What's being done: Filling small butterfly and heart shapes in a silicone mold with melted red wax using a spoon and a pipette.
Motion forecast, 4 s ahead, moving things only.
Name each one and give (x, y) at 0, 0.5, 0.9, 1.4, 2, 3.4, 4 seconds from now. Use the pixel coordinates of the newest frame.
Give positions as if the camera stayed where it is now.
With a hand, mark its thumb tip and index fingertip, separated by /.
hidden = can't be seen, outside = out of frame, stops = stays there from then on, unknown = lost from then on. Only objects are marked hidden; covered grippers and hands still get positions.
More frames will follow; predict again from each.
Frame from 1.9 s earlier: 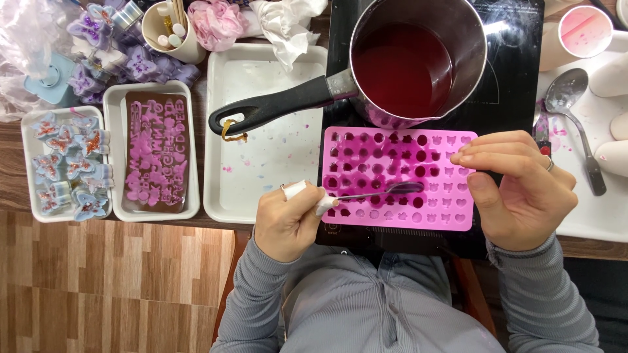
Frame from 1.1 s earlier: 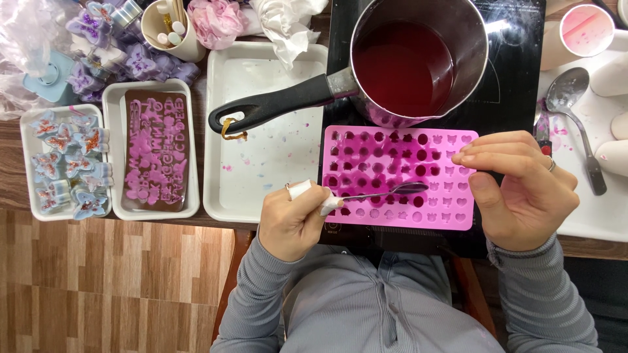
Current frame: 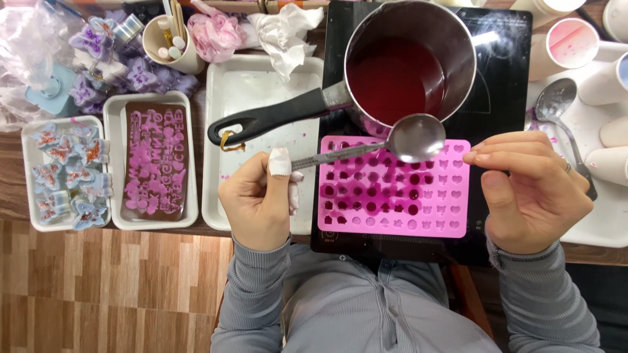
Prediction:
metal spoon with textured handle: (368, 148) (360, 109) (367, 102) (368, 104) (377, 101) (370, 120) (338, 169)
left hand: (281, 154)/(296, 179) (291, 122)/(304, 149) (311, 112)/(320, 131) (323, 108)/(324, 127) (327, 105)/(321, 130) (288, 123)/(301, 156) (258, 170)/(271, 197)
right hand: (488, 165)/(485, 154) (488, 142)/(486, 133) (492, 131)/(489, 125) (494, 128)/(492, 122) (497, 131)/(495, 125) (491, 141)/(489, 132) (480, 147)/(476, 141)

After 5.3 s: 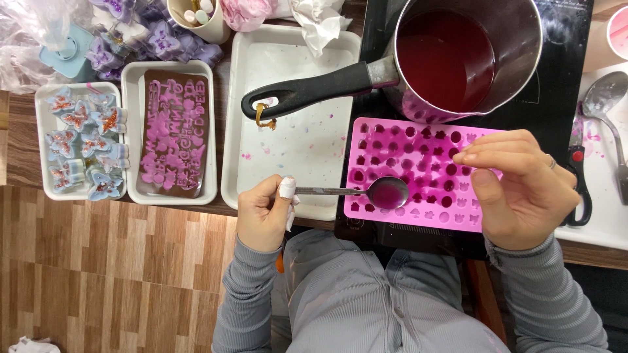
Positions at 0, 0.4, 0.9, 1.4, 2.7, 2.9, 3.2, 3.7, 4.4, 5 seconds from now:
left hand: (291, 179)/(295, 204) (294, 177)/(296, 201) (293, 175)/(294, 199) (293, 175)/(293, 197) (292, 176)/(291, 197) (292, 175)/(291, 197) (292, 175)/(292, 197) (293, 171)/(294, 195) (297, 168)/(299, 192) (300, 170)/(301, 192)
right hand: (480, 162)/(473, 155) (425, 180)/(422, 164) (423, 181)/(421, 165) (426, 179)/(425, 165) (435, 178)/(433, 165) (435, 177)/(434, 164) (435, 178)/(434, 164) (437, 179)/(436, 164) (441, 181)/(439, 166) (445, 181)/(445, 166)

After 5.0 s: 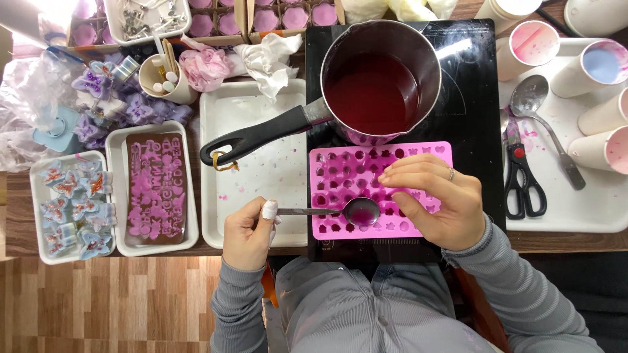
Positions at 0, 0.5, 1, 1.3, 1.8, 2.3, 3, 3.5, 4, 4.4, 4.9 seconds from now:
metal spoon with textured handle: (327, 211) (327, 214) (328, 217) (329, 218) (330, 222) (331, 224) (326, 219) (324, 204) (327, 144) (335, 123) (337, 120)
left hand: (273, 202)/(278, 223) (274, 206)/(276, 226) (277, 210)/(275, 226) (279, 213)/(276, 224) (281, 218)/(277, 227) (284, 222)/(278, 230) (274, 214)/(273, 226) (260, 202)/(270, 224) (257, 160)/(271, 181) (276, 131)/(289, 159) (288, 127)/(297, 149)
right hand: (394, 194)/(389, 181) (395, 193)/(392, 179) (396, 192)/(392, 179) (396, 192)/(392, 179) (395, 193)/(393, 179) (395, 192)/(391, 179) (399, 188)/(396, 177) (410, 180)/(408, 169) (436, 168)/(432, 162) (432, 161)/(429, 155) (425, 143)/(424, 130)

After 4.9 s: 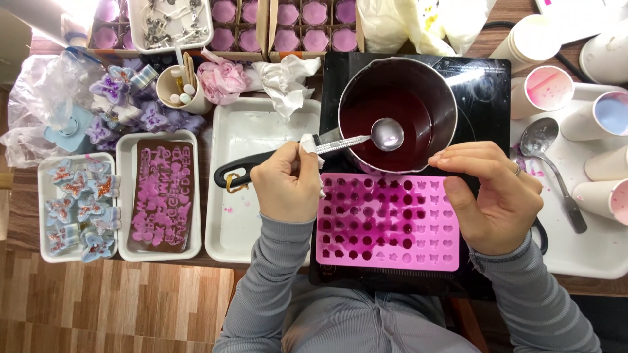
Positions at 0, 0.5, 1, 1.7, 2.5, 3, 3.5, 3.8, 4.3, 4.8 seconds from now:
metal spoon with textured handle: (356, 140) (365, 142) (366, 140) (353, 185) (350, 227) (346, 230) (345, 230) (346, 230) (346, 231) (347, 225)
left hand: (307, 144)/(314, 165) (319, 140)/(317, 161) (308, 145)/(318, 171) (281, 184)/(291, 211) (292, 216)/(296, 239) (294, 218)/(294, 242) (296, 219)/(294, 240) (296, 219)/(294, 237) (296, 220)/(293, 236) (292, 215)/(295, 237)
right hand: (445, 173)/(446, 161) (454, 171)/(453, 160) (460, 171)/(459, 161) (460, 175)/(457, 166) (449, 182)/(447, 175) (448, 182)/(446, 174) (452, 182)/(448, 174) stops

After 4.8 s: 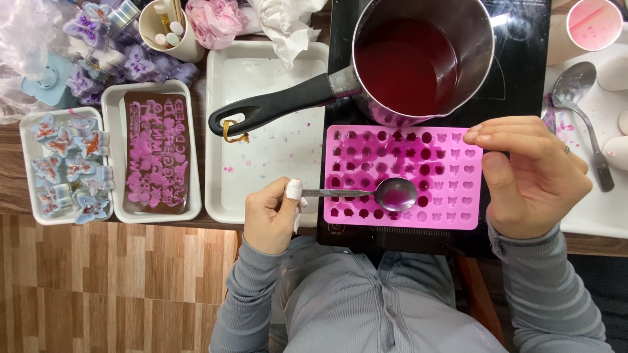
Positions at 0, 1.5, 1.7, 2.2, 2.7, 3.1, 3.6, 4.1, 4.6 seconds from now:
metal spoon with textured handle: (357, 193) (371, 201) (371, 202) (372, 203) (374, 207) (376, 208) (379, 211) (380, 212) (367, 195)
left hand: (298, 183)/(302, 206) (319, 191)/(311, 204) (320, 192)/(313, 205) (322, 194)/(315, 205) (327, 200)/(318, 210) (327, 203)/(324, 209) (332, 214)/(323, 217) (332, 215)/(324, 217) (310, 186)/(306, 202)

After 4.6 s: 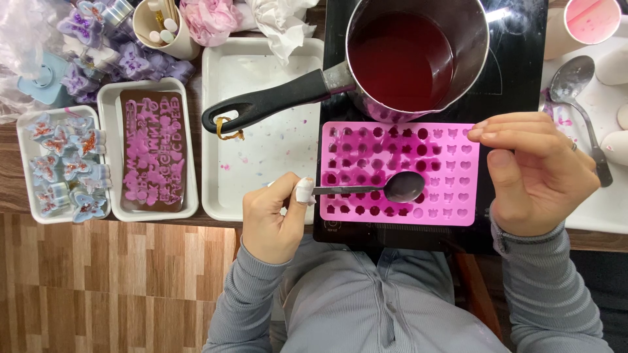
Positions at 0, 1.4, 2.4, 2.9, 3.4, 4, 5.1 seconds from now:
metal spoon with textured handle: (366, 189) hidden (435, 77) (415, 78) (432, 85) (435, 77) (453, 86)
left hand: (309, 180)/(304, 197) (386, 98)/(369, 91) (361, 92)/(348, 68) (365, 95)/(351, 69) (357, 92)/(350, 65) (363, 94)/(353, 67) (371, 112)/(363, 93)
right hand: (495, 142)/(491, 133) (399, 101)/(388, 58) (502, 50)/(501, 54) (468, 74)/(459, 68) (506, 73)/(488, 69) (523, 69)/(505, 66) (548, 80)/(528, 76)

